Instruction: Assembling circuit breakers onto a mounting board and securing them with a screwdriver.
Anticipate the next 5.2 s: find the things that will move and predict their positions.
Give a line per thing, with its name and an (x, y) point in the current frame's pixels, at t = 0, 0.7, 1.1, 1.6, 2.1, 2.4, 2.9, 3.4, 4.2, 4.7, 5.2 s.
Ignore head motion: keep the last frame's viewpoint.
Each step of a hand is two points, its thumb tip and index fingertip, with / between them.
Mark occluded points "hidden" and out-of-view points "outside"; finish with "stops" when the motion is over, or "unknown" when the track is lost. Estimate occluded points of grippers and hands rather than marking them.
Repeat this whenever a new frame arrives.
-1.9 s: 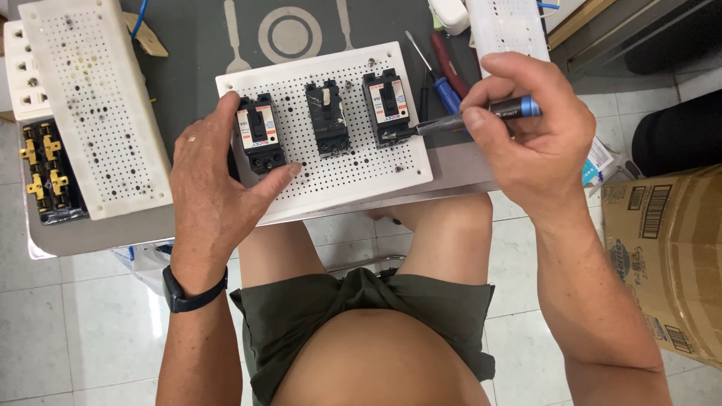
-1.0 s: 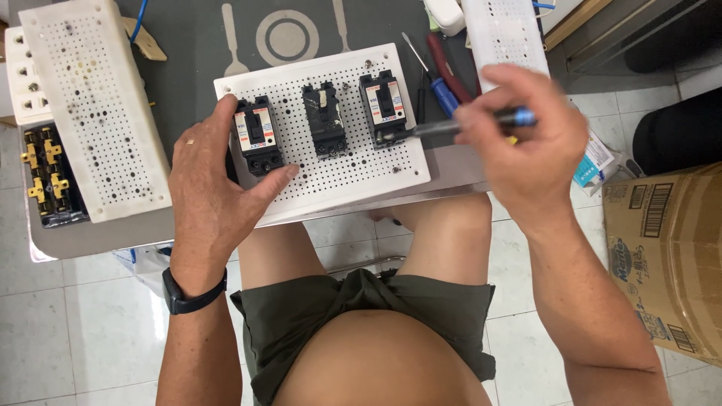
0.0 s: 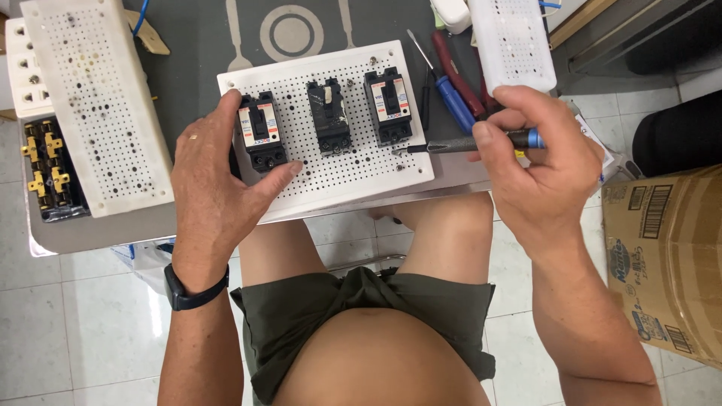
black precision screwdriver with blue ring: (472, 143) (469, 153) (456, 154) (439, 179) (432, 181) (479, 149) (471, 142) (464, 143) (427, 93) (415, 101) (409, 104)
small silver screw: (398, 151) (396, 149) (382, 147) (359, 171) (358, 166) (393, 132) (388, 132) (388, 136) hidden hidden hidden
right hand: (485, 119)/(504, 95) (491, 149)/(515, 112) (473, 160)/(489, 126) (455, 179)/(473, 151) (442, 183)/(445, 164) (508, 149)/(532, 122) (499, 141)/(520, 111) (486, 142)/(500, 106) (384, 70)/(408, 48) (390, 94)/(364, 62) (386, 71)/(380, 65)

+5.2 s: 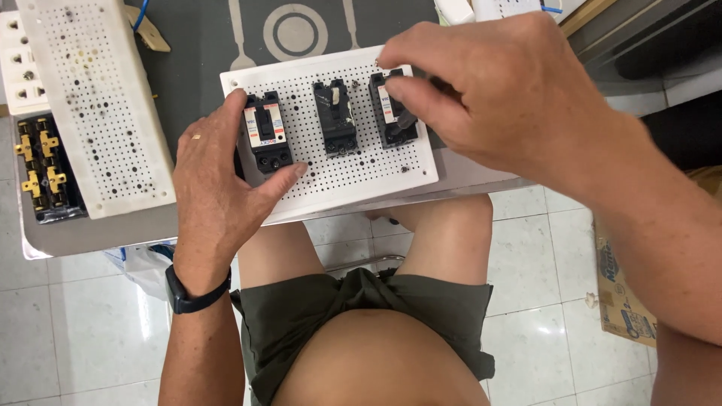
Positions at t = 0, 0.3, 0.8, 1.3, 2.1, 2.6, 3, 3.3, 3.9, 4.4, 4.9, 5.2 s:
black precision screwdriver with blue ring: (420, 106) (422, 98) (428, 99) (421, 96) (412, 102) (414, 107) (423, 97) (408, 113) (428, 88) (410, 98) (407, 109) (411, 109)
right hand: (397, 73)/(391, 67) (426, 89)/(370, 60) (389, 102)/(367, 56) (382, 78)/(405, 82) (408, 92)/(365, 73) (405, 96)/(372, 73) (396, 94)/(379, 74) (413, 107)/(358, 79) (388, 93)/(433, 76) (402, 108)/(385, 95) (408, 109)/(357, 77) (394, 93)/(390, 88)

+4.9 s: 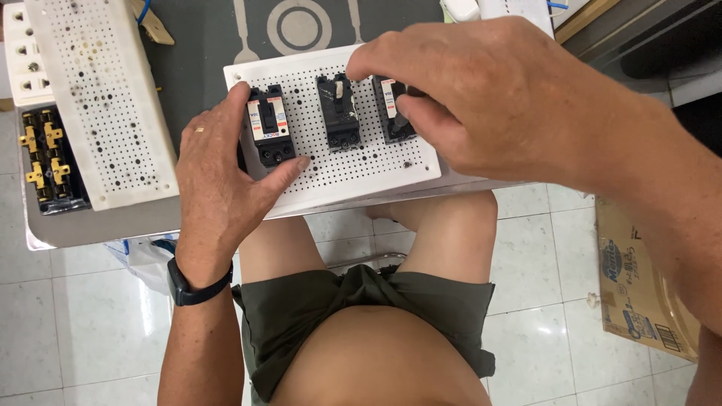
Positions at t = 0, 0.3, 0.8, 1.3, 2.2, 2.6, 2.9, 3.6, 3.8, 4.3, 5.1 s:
black precision screwdriver with blue ring: (411, 99) (415, 100) (420, 94) (424, 107) (433, 129) (404, 104) (427, 92) (414, 94) (417, 110) (419, 104) (422, 96)
right hand: (411, 99)/(361, 66) (398, 84)/(394, 79) (423, 84)/(382, 53) (395, 83)/(400, 85) (431, 144)/(359, 107) (408, 108)/(369, 82) (394, 87)/(418, 81) (388, 87)/(382, 74) (417, 107)/(349, 75) (410, 90)/(355, 82) (389, 94)/(364, 45)

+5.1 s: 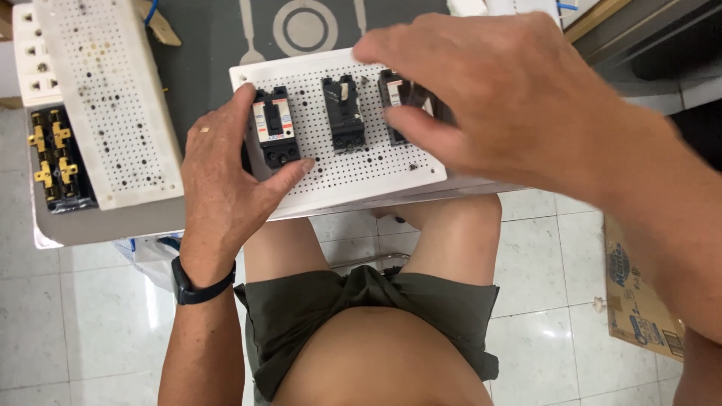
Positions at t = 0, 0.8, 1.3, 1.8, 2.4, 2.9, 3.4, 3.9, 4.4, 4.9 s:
right hand: (394, 100)/(368, 51) (417, 105)/(365, 62) (393, 84)/(401, 76) (388, 97)/(371, 75) (391, 91)/(391, 84) (388, 93)/(377, 90) (411, 105)/(358, 96) (439, 100)/(375, 79) (413, 93)/(358, 85) (392, 91)/(355, 75)

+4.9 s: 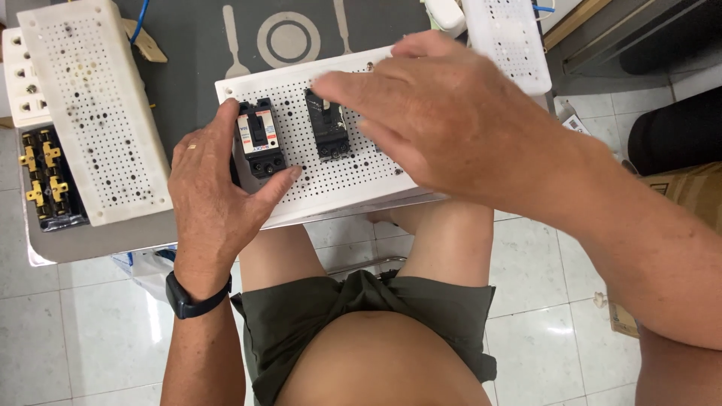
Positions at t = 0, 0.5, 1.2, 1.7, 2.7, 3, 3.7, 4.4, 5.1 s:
right hand: (366, 100)/(327, 86) (359, 94)/(343, 87) (387, 89)/(331, 83) (354, 129)/(340, 86) (369, 113)/(354, 96) (379, 101)/(368, 92) (382, 97)/(346, 90) (399, 86)/(394, 91) (395, 93)/(396, 94)

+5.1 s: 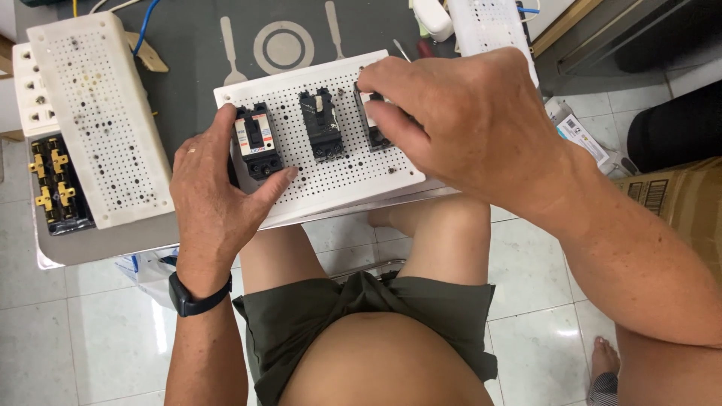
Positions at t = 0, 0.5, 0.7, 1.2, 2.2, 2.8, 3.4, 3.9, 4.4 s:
black precision screwdriver with blue ring: hidden hidden hidden hidden (412, 133) (406, 125) (401, 117) (408, 125) (415, 133)
right hand: (381, 92)/(382, 92) (411, 108)/(354, 96) (391, 98)/(354, 100) (386, 97)/(345, 93) (391, 122)/(327, 95) (382, 118)/(337, 100) (383, 91)/(357, 86) (379, 104)/(332, 97) (388, 120)/(335, 107)

